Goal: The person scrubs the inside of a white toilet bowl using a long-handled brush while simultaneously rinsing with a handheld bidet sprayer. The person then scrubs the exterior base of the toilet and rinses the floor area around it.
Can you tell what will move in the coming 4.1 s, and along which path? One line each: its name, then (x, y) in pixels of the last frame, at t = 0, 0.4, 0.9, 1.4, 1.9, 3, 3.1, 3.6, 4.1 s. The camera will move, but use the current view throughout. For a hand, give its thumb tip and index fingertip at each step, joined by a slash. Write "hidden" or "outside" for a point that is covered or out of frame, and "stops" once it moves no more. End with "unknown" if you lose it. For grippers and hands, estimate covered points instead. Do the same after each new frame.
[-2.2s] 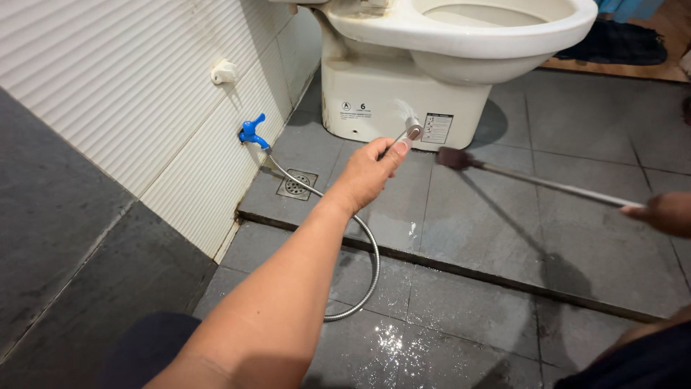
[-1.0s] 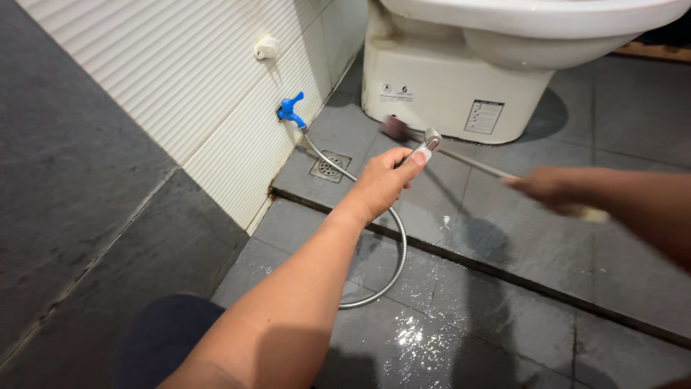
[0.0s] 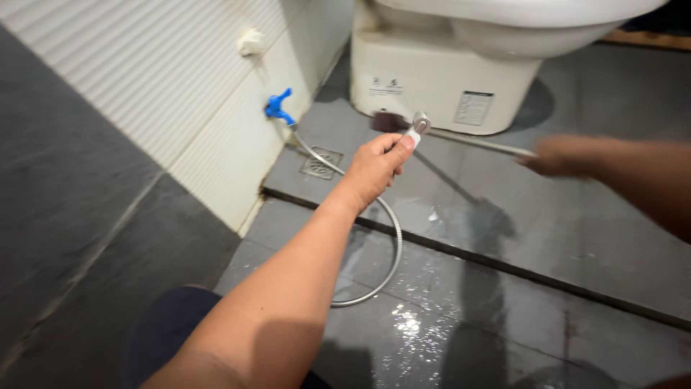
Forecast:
long-handled scrub brush: (483, 144) (591, 159) (604, 135) (593, 134) (543, 62) (496, 72) (496, 74) (516, 88) (530, 81)
handheld bidet sprayer with hose: (409, 137) (437, 120) (457, 100) (444, 89) (418, 75) (403, 65) (399, 65) (392, 62) (386, 61)
left hand: (412, 140)/(414, 151) (438, 123)/(434, 138) (459, 100)/(455, 116) (445, 92)/(443, 110) (416, 77)/(421, 97) (405, 65)/(404, 90) (403, 66)/(401, 91) (396, 60)/(399, 85) (389, 61)/(393, 78)
right hand: (519, 161)/(543, 172) (658, 214)/outside (666, 179)/outside (658, 178)/outside (593, 89)/(624, 114) (526, 124)/(546, 127) (529, 127)/(549, 124) (562, 159)/(577, 155) (575, 138)/(600, 158)

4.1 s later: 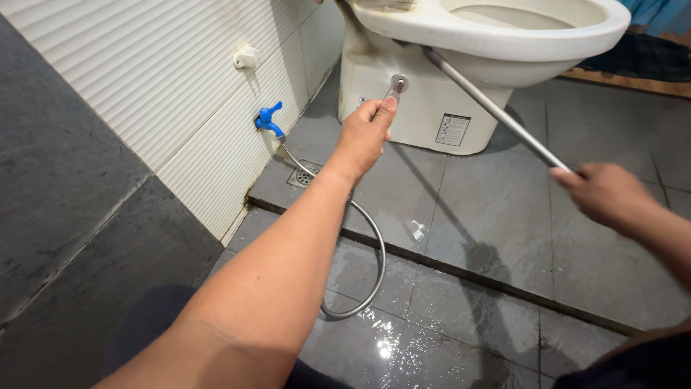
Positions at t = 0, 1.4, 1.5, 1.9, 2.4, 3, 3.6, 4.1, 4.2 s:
long-handled scrub brush: (513, 125) (492, 122) (511, 131) (496, 123) (402, 138) (380, 154) (412, 159) (469, 169) (525, 177)
handheld bidet sprayer with hose: (390, 99) (387, 92) (386, 90) (382, 72) (415, 149) (385, 183) (389, 171) (434, 157) (436, 157)
left hand: (393, 100)/(395, 115) (391, 93)/(394, 108) (387, 92)/(392, 105) (383, 74)/(389, 90) (415, 148)/(415, 169) (386, 187)/(381, 202) (392, 174)/(391, 188) (435, 160)/(434, 178) (438, 159)/(436, 178)
right hand: (555, 178)/(577, 196) (544, 164)/(567, 190) (569, 177)/(588, 207) (537, 165)/(557, 202) (446, 172)/(444, 197) (399, 148)/(396, 152) (438, 200)/(441, 203) (497, 220)/(502, 227) (566, 226)/(579, 240)

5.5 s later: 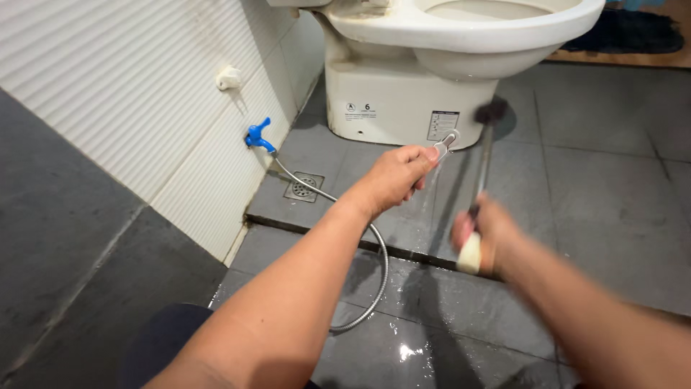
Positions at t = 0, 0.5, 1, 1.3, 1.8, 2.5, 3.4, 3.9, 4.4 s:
long-handled scrub brush: (482, 179) (446, 207) (493, 214) (499, 155) (489, 137) (479, 153) (463, 169) (516, 198) (541, 144)
handheld bidet sprayer with hose: (436, 151) (422, 138) (426, 133) (429, 134) (420, 136) (435, 116) (438, 107) (425, 128) (438, 129)
left hand: (439, 152)/(440, 164) (423, 141)/(426, 155) (424, 134)/(427, 155) (428, 137)/(431, 157) (417, 137)/(424, 155) (436, 116)/(434, 137) (436, 108)/(438, 133) (427, 126)/(427, 148) (436, 131)/(439, 144)
right hand: (482, 198)/(472, 220) (450, 218)/(436, 256) (510, 236)/(497, 270) (500, 166)/(483, 189) (477, 142)/(461, 158) (476, 164)/(457, 186) (470, 180)/(451, 206) (528, 236)/(533, 256) (589, 168)/(621, 173)

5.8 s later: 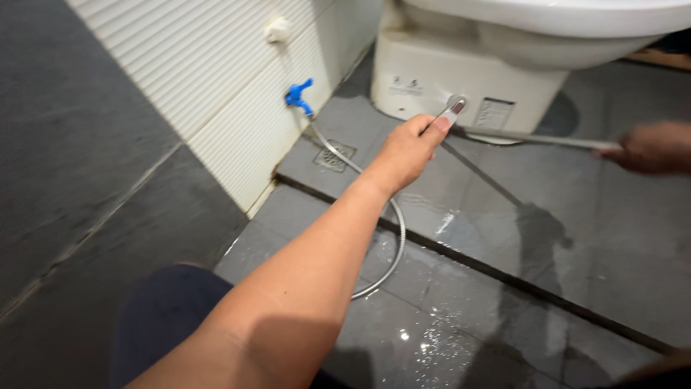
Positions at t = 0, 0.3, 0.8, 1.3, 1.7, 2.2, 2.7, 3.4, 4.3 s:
long-handled scrub brush: (556, 140) (543, 124) (484, 85) (490, 125) (580, 175) (442, 140) (409, 162) (579, 175) (509, 137)
handheld bidet sprayer with hose: (445, 118) (428, 115) (410, 120) (400, 119) (408, 137) (392, 137) (378, 132) (398, 143) (418, 124)
left hand: (446, 120)/(442, 135) (425, 120)/(424, 134) (410, 121)/(409, 141) (397, 120)/(403, 134) (405, 137)/(409, 155) (392, 136)/(397, 154) (376, 137)/(384, 146) (397, 144)/(401, 161) (419, 126)/(422, 140)
right hand: (588, 156)/(630, 161) (572, 134)/(611, 145) (524, 104)/(558, 115) (517, 132)/(545, 152) (608, 184)/(643, 205) (462, 145)/(491, 165) (431, 170)/(460, 193) (626, 199)/(663, 234) (548, 167)/(581, 190)

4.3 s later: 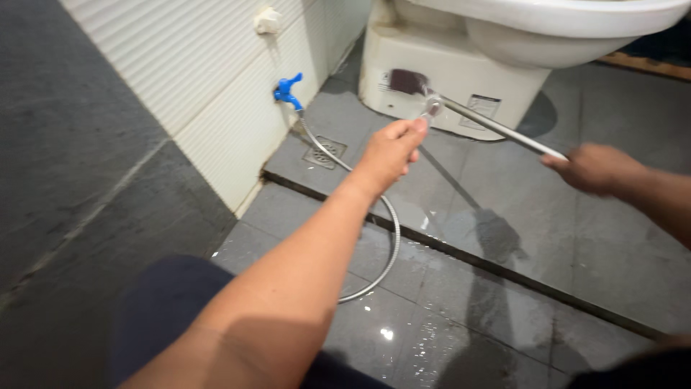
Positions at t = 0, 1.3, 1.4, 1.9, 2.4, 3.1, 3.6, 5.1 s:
long-handled scrub brush: (505, 132) (439, 163) (428, 155) (402, 145) (412, 153) (403, 143) (396, 139) (405, 164)
handheld bidet sprayer with hose: (422, 120) (458, 164) (462, 174) (428, 160) (429, 175) (494, 185) (475, 191) (490, 190)
left hand: (424, 121)/(426, 136) (457, 166)/(456, 183) (462, 175)/(461, 195) (431, 134)/(440, 148) (418, 166)/(435, 166) (425, 148)/(425, 153) (404, 147)/(411, 152) (433, 181)/(417, 166)
right hand: (545, 161)/(577, 184) (477, 175)/(471, 191) (471, 159)/(458, 172) (447, 134)/(422, 162) (424, 174)/(418, 182) (517, 144)/(470, 195) (473, 171)/(464, 211) (482, 156)/(475, 205)

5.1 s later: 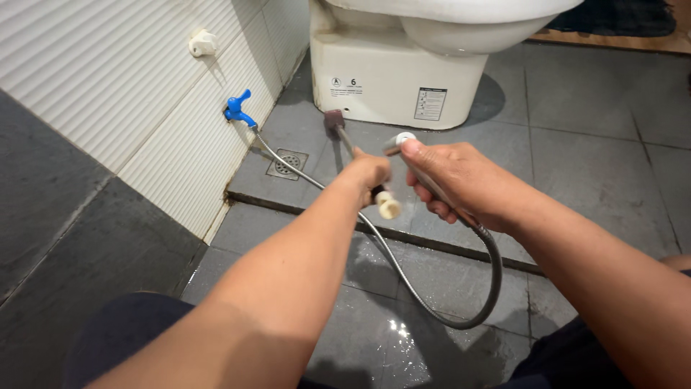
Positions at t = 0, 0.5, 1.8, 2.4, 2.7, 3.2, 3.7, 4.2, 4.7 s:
long-handled scrub brush: (356, 158) (421, 206) (365, 144) (428, 168) (448, 155) (459, 124) (581, 82) hidden hidden
handheld bidet sprayer with hose: (423, 171) (471, 186) (522, 197) (551, 162) (552, 157) (557, 139) outside hidden hidden
left hand: (385, 170)/(368, 159) (427, 229)/(413, 220) (340, 154)/(326, 154) (410, 188)/(399, 198) (434, 180)/(434, 190) (455, 153)/(448, 167) (583, 122)/(586, 144) unknown
right hand: (409, 139)/(415, 188) (458, 162)/(457, 199) (523, 163)/(501, 196) (572, 129)/(534, 163) (571, 115)/(534, 151) (587, 99)/(538, 137) outside unknown

